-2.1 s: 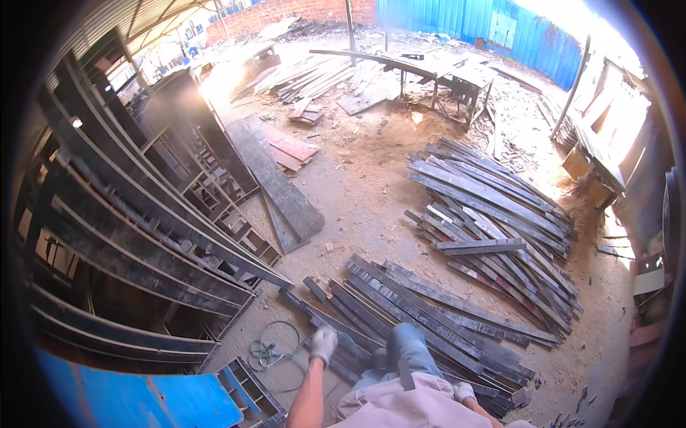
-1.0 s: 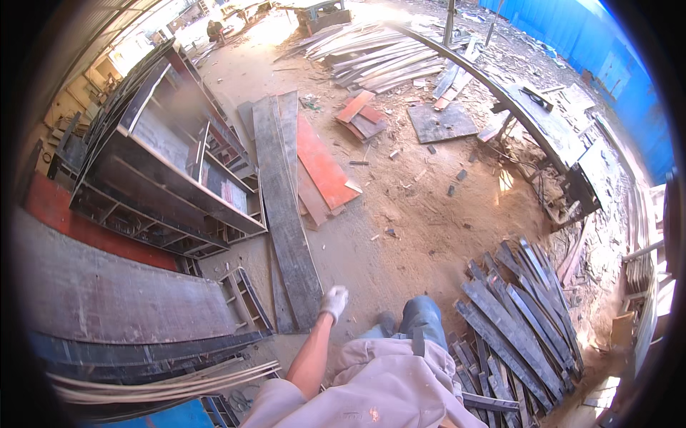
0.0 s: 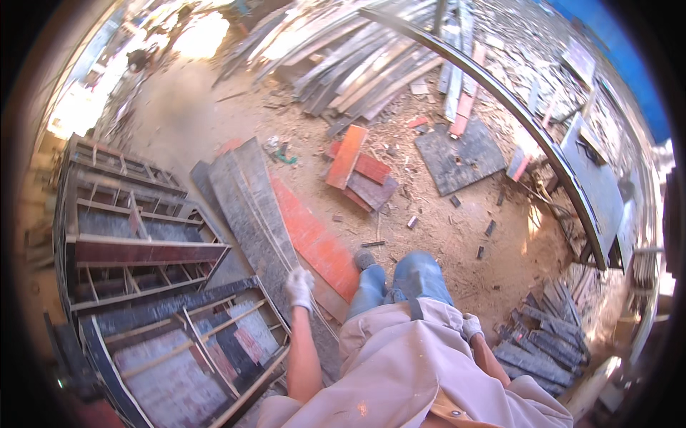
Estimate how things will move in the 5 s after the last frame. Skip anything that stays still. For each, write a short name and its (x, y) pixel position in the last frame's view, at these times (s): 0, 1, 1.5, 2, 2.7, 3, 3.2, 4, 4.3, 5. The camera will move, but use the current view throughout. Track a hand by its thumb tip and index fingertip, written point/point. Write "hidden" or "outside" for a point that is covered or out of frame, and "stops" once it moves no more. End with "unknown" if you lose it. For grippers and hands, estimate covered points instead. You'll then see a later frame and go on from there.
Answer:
left hand: (303, 272)/(304, 272) (305, 182)/(305, 182) (289, 216)/(287, 220) (337, 81)/(336, 86) (401, 127)/(390, 124) (414, 128)/(412, 134) (404, 136)/(407, 136) (515, 155)/(512, 157) (513, 153)/(508, 153) (475, 137)/(470, 143)
right hand: (456, 317)/(455, 316) (450, 308)/(450, 310) (443, 180)/(442, 181) (329, 242)/(329, 243) (305, 217)/(300, 219) (353, 281)/(350, 278) (387, 283)/(388, 282) (514, 233)/(515, 233) (558, 200)/(557, 200) (576, 154)/(580, 145)

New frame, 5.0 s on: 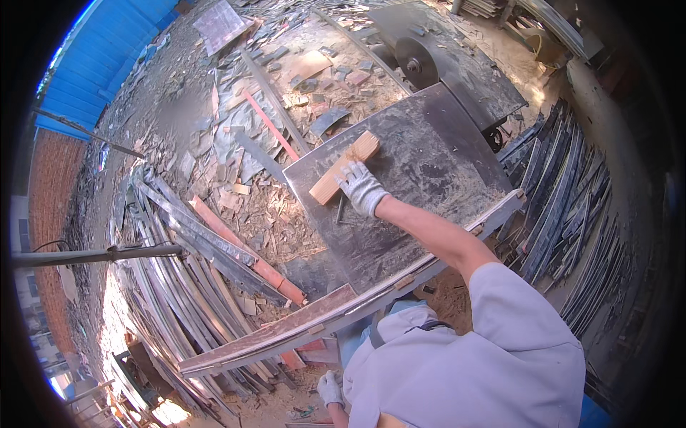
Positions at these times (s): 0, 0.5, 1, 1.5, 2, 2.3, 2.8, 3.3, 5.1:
wooden block: (343, 168) (347, 200) (361, 215) (373, 244) (324, 290) (308, 365) (311, 369) (343, 396) (355, 352)
black C-clamp: (342, 205) hidden hidden hidden (377, 202) (386, 199) (401, 219) (363, 368) (363, 340)
left hand: (327, 371)/(333, 372) (343, 371)/(347, 371) (344, 348)/(345, 347) (369, 284)/(340, 274) (355, 305)/(337, 298) (338, 348)/(322, 347) (341, 356)/(327, 333) (360, 395)/(355, 358) (349, 363)/(339, 341)
right hand: (351, 193)/(337, 174) (360, 200)/(342, 189) (378, 210)/(359, 199) (391, 223)/(372, 220) (370, 220)/(381, 190) (375, 224)/(381, 203) (410, 219)/(410, 222) (388, 361)/(384, 345) (514, 159)/(518, 165)

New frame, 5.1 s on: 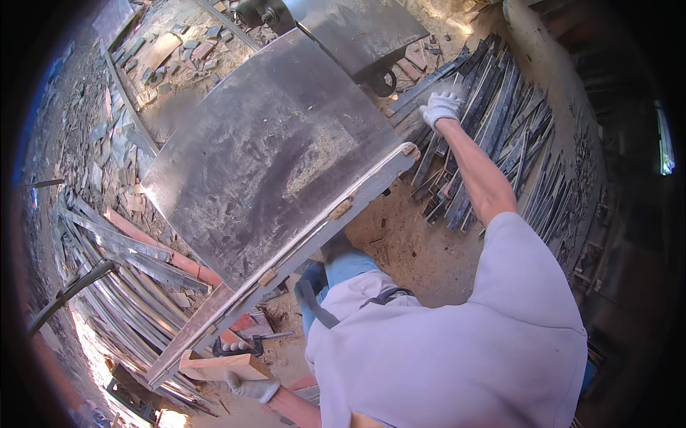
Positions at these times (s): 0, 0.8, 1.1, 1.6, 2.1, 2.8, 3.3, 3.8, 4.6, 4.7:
wooden block: (223, 367) hidden hidden (199, 351) (247, 304) (259, 252) (283, 234) stops
black C-clamp: (241, 346) hidden hidden (208, 327) (344, 279) (394, 268) (305, 187) (300, 189) stops
left hand: (228, 373)/(221, 348) (219, 313)/(213, 292) (207, 303)/(203, 279) (202, 365)/(202, 331) (271, 331)/(255, 304) (251, 280)/(246, 259) (277, 254)/(269, 241) stops
right hand: (407, 104)/(415, 110) (315, 163)/(322, 170) (305, 193)/(317, 189) (233, 348)/(218, 332) (340, 296)/(342, 286) (388, 285)/(388, 271) (321, 207)/(327, 188) (317, 207)/(329, 188) stops

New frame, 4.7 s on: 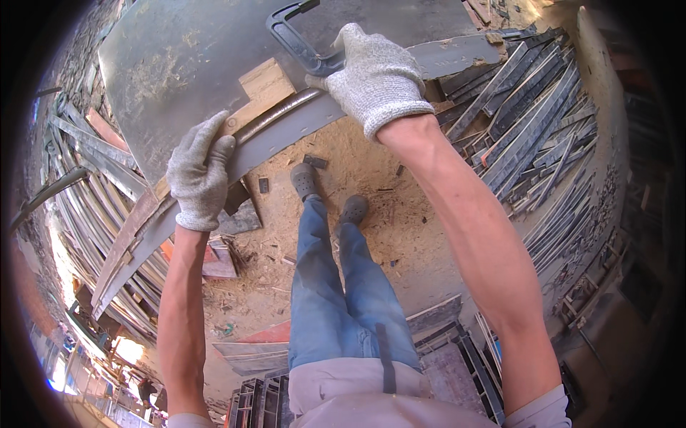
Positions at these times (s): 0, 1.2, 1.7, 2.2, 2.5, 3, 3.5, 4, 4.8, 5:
wooden block: (247, 111) (246, 114) (240, 123) (238, 121) (238, 117) (241, 115) (234, 107) (230, 107) (228, 112) (223, 109)
black C-clamp: (298, 43) (304, 41) (273, 156) (260, 155) (255, 146) (247, 154) (220, 147) (212, 148) stops
left hand: (228, 137)/(222, 114) (232, 136)/(228, 114) (233, 139)/(222, 109) (219, 131)/(220, 103) (220, 127)/(218, 102) (227, 127)/(227, 122) (211, 120)/(219, 120) (207, 121)/(210, 124) (206, 122)/(212, 123) (212, 128)/(204, 124)
right hand: (318, 77)/(350, 51) (322, 76)/(351, 49) (275, 195)/(271, 199) (273, 186)/(274, 182) (273, 178)/(281, 181) (285, 205)/(287, 195) (274, 216)/(281, 202) (279, 207)/(266, 211) (289, 199)/(270, 206) (256, 229)/(282, 195)

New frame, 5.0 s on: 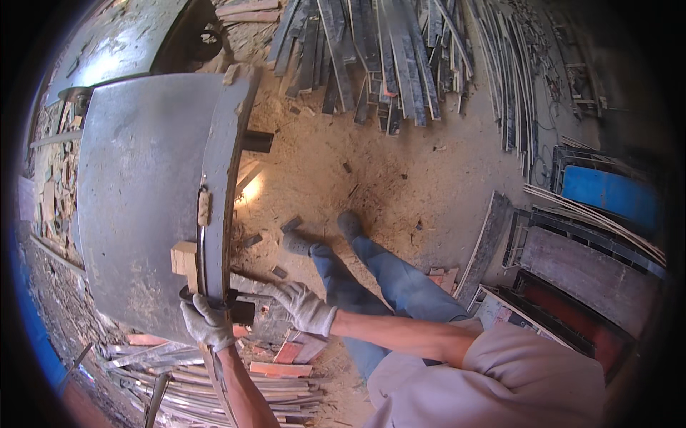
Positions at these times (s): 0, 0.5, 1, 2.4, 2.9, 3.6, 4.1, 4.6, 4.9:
black C-clamp: (211, 300) (216, 296) (216, 296) (232, 292) (221, 301) (217, 303) (217, 303) hidden hidden
left hand: (194, 295)/(192, 292) (198, 290)/(191, 287) (200, 289)/(193, 289) (213, 284)/(203, 287) (214, 286)/(207, 292) (205, 281)/(183, 282) (346, 243)/(331, 245) (413, 139)/(408, 145) (416, 134)/(417, 148)
right hand: (275, 316)/(269, 285) (266, 289)/(264, 310) (248, 307)/(244, 284) (272, 283)/(272, 297) (255, 296)/(253, 285) (326, 288)/(323, 265) (493, 188)/(483, 197) (478, 128)/(472, 141) (443, 105)/(441, 112)

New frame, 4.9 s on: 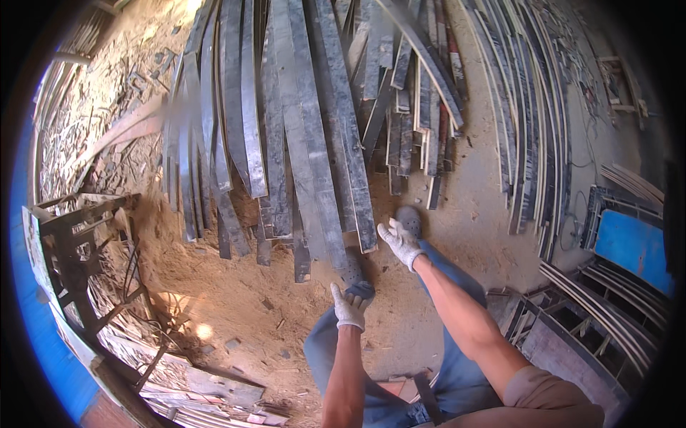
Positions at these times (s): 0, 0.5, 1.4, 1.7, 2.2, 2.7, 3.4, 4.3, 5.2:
long mottled dark plywood strip: (343, 112) (311, 110) (306, 95) (297, 99) (269, 102) hidden hidden hidden hidden
long grey plywood strip: (309, 134) (285, 110) (281, 100) (281, 100) hidden hidden hidden hidden hidden
plywood strip with orange stains: hidden hidden (338, 51) (320, 70) (317, 80) (302, 104) (299, 98) (274, 116) (281, 67)
short grey plywood strip: hidden hidden hidden hidden (321, 145) (321, 145) (314, 135) (297, 149) (293, 119)
left hand: (329, 283)/(347, 284) (289, 276)/(290, 263) (286, 264)/(294, 259) (274, 286)/(274, 281) (266, 235)/(225, 226) (296, 233)/(270, 219) (309, 252)/(278, 241) (286, 219)/(264, 199) (271, 209)/(239, 195)
right hand: (378, 225)/(390, 220) (299, 228)/(314, 217) (296, 147)/(318, 127) (320, 119)/(295, 128) (295, 149)/(305, 149) (281, 197)/(294, 196) (306, 144)/(317, 140) (262, 158)/(289, 133) (435, 106)/(463, 87)

